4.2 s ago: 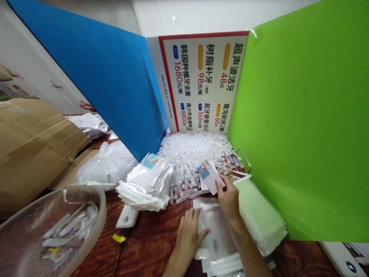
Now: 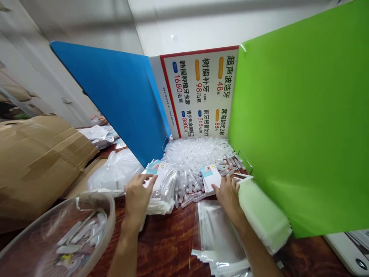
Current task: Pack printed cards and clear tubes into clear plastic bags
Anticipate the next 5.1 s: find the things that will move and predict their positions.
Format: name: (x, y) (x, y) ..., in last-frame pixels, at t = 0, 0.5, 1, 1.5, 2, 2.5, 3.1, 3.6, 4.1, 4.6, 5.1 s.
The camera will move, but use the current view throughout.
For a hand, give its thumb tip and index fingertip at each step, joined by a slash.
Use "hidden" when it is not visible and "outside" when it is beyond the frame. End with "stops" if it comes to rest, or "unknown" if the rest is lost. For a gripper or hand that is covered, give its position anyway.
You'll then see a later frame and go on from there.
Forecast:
white and teal printed card: (211, 177) (212, 183) (216, 212) (214, 213) (212, 207) (215, 213) (218, 228) (212, 212) (202, 210) (192, 204) (189, 202)
clear plastic bag: (215, 229) (211, 228) (182, 208) (189, 206) (192, 207) (179, 194) (183, 199) (200, 212) (190, 208) (183, 202) (195, 207)
left hand: (158, 178)/(157, 179) (203, 216)/(201, 219) (172, 197)/(165, 197) (177, 196)/(173, 199) (183, 198)/(181, 200) (183, 200)/(180, 200) (183, 206)/(182, 213) (204, 214)/(203, 213) (192, 208)/(191, 205) (181, 205)/(180, 202) (198, 212)/(196, 210)
right hand: (215, 184)/(220, 181) (224, 183)/(223, 178) (228, 201)/(225, 199) (226, 202)/(225, 199) (225, 196)/(225, 194) (228, 198)/(228, 195) (225, 204)/(224, 208) (229, 198)/(228, 200) (215, 208)/(220, 212) (221, 210)/(220, 207) (201, 212)/(202, 212)

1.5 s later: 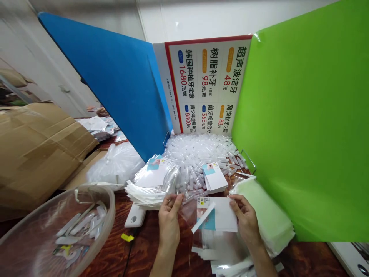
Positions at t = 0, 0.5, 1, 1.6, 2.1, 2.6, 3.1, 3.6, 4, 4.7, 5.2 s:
white and teal printed card: (217, 214) (214, 207) (217, 213) (220, 229) (214, 212) (203, 209) (193, 203) (191, 200) (167, 174) (154, 171) (154, 171)
clear plastic bag: (191, 205) (193, 206) (181, 191) (185, 198) (201, 210) (191, 207) (184, 200) (196, 206) (164, 182) (152, 178) (152, 178)
white and teal printed card: hidden hidden hidden hidden hidden hidden (214, 218) (211, 219) (211, 219) (213, 218) (191, 215)
white and teal printed card: (215, 175) (215, 175) (215, 175) (215, 175) (215, 175) (215, 175) (215, 175) (215, 175) (215, 175) (216, 176) (232, 191)
left hand: (179, 195)/(174, 196) (185, 197)/(182, 198) (185, 199)/(181, 198) (185, 205)/(183, 211) (206, 214)/(204, 212) (194, 207)/(192, 203) (183, 204)/(181, 200) (199, 211)/(197, 209) (160, 184)/(158, 183) (204, 219)/(200, 208) (179, 216)/(177, 219)
right hand: (229, 202)/(228, 199) (228, 196)/(227, 194) (230, 199)/(230, 195) (227, 205)/(226, 208) (232, 198)/(230, 200) (217, 208)/(222, 212) (223, 210)/(222, 206) (203, 212)/(204, 212) (211, 194)/(212, 198) (221, 180)/(222, 177) (242, 198)/(241, 193)

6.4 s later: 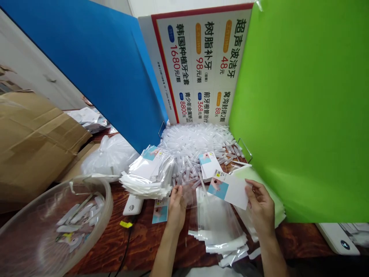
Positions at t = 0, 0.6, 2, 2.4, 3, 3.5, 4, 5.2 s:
white and teal printed card: (229, 189) (222, 209) (200, 194) (196, 195) (195, 192) (153, 160) (145, 163) (144, 162)
clear plastic bag: (193, 208) (193, 205) (199, 194) (198, 198) (199, 197) (156, 170) (145, 170) (143, 169)
white and teal printed card: (210, 164) (210, 164) (210, 164) (210, 164) (210, 164) (210, 164) (209, 166) (201, 191)
clear plastic bag: hidden hidden hidden hidden hidden hidden (209, 213) (173, 195)
left hand: (183, 187)/(182, 188) (185, 193)/(179, 189) (177, 193)/(184, 186) (192, 195)/(194, 191) (194, 196)/(198, 191) (156, 173)/(150, 166) (157, 176)/(157, 176) (164, 187)/(158, 185)
right hand: (246, 187)/(246, 182) (233, 195)/(228, 193) (217, 191)/(215, 186) (210, 208)/(209, 187) (206, 205)/(205, 184) (206, 182)/(202, 179) (211, 171)/(219, 168) (212, 184)/(208, 180)

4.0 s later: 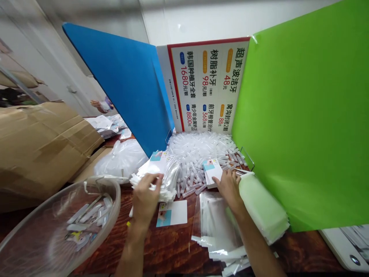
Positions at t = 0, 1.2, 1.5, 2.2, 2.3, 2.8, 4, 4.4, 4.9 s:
white and teal printed card: (172, 213) (172, 213) (172, 213) (172, 213) (172, 213) (175, 215) (230, 216) (214, 216) (214, 209)
white and teal printed card: (213, 171) (207, 193) (204, 204) (163, 166) (156, 163) stops
clear plastic bag: (213, 219) (179, 196) (183, 190) (165, 174) (158, 170) stops
clear plastic bag: hidden hidden hidden hidden hidden (219, 218) (193, 206) (193, 204) (198, 205)
left hand: (166, 178)/(166, 178) (172, 189)/(166, 187) (176, 188)/(170, 187) (163, 171)/(156, 164) (155, 166)/(151, 160) (177, 215)/(177, 221) (187, 201)/(187, 201) (186, 198)/(184, 198) (190, 199)/(189, 200)
right hand: (215, 177)/(223, 174) (216, 188)/(212, 184) (216, 196)/(212, 192) (205, 193)/(201, 184) (202, 195)/(198, 192) (179, 224)/(181, 201) (238, 206)/(233, 207) (226, 204)/(222, 205) (226, 199)/(222, 199)

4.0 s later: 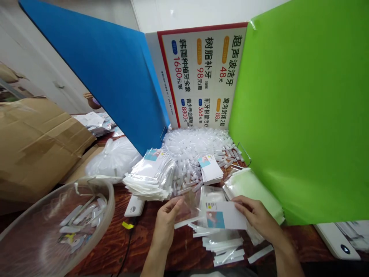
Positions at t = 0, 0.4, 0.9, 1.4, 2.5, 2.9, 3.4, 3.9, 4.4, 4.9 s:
white and teal printed card: (226, 215) (210, 216) (209, 209) (183, 191) (155, 164) (155, 164) (155, 164) (155, 164) (155, 164) hidden
clear plastic bag: (188, 206) (188, 204) (193, 205) (189, 195) (153, 170) (153, 170) (153, 170) (153, 170) (153, 170) hidden
white and teal printed card: (210, 168) (210, 168) (210, 168) (210, 168) (211, 167) (212, 181) (205, 209) (204, 208) (190, 196) (157, 165)
clear plastic bag: hidden hidden hidden hidden (201, 213) (183, 210) (173, 194) (189, 204) (199, 203) (157, 174)
left hand: (183, 201)/(183, 200) (181, 197)/(180, 197) (185, 199)/(185, 199) (188, 195)/(184, 188) (189, 214)/(179, 196) (183, 206)/(183, 208) (165, 193)/(165, 193) (184, 198)/(182, 197) (202, 207)/(200, 203) (152, 168)/(148, 167)
right hand: (234, 204)/(230, 205) (222, 202)/(218, 203) (222, 197)/(218, 197) (206, 198)/(204, 189) (218, 172)/(219, 167) (224, 182)/(221, 177) (219, 201)/(215, 197) (218, 199)/(214, 195) (209, 201)/(206, 190) (219, 176)/(215, 174)

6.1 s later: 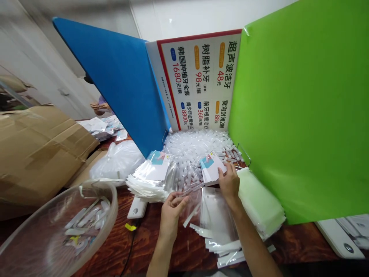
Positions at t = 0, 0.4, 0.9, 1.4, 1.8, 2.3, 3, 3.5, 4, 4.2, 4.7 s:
white and teal printed card: (213, 165) (214, 187) (202, 197) (200, 196) (174, 180) (155, 166) (156, 165) (156, 165) (156, 165) hidden hidden
clear plastic bag: (187, 202) (184, 188) (190, 194) (193, 193) (181, 186) (159, 172) (154, 171) (154, 171) (154, 171) hidden hidden
white and teal printed card: hidden (214, 168) (214, 168) (214, 168) (214, 168) (213, 169) (216, 176) (207, 204) (181, 182) (150, 163) (155, 165)
clear plastic bag: hidden hidden hidden hidden hidden (209, 214) (190, 206) (189, 198) (188, 188) (156, 170) (154, 170)
left hand: (188, 197)/(182, 195) (176, 187)/(171, 185) (183, 188)/(178, 189) (185, 192)/(182, 192) (175, 185)/(172, 181) (162, 166)/(161, 165) (188, 201)/(182, 200) (180, 190)/(175, 190) (181, 188)/(178, 184) (154, 171)/(152, 173) (205, 205)/(199, 199)
right hand: (221, 168)/(222, 164) (221, 180)/(218, 178) (215, 188)/(213, 187) (216, 189)/(213, 185) (204, 191)/(201, 182) (222, 172)/(228, 169) (229, 177)/(227, 175) (220, 195)/(217, 194) (204, 188)/(201, 180) (212, 173)/(212, 169) (216, 173)/(219, 171)

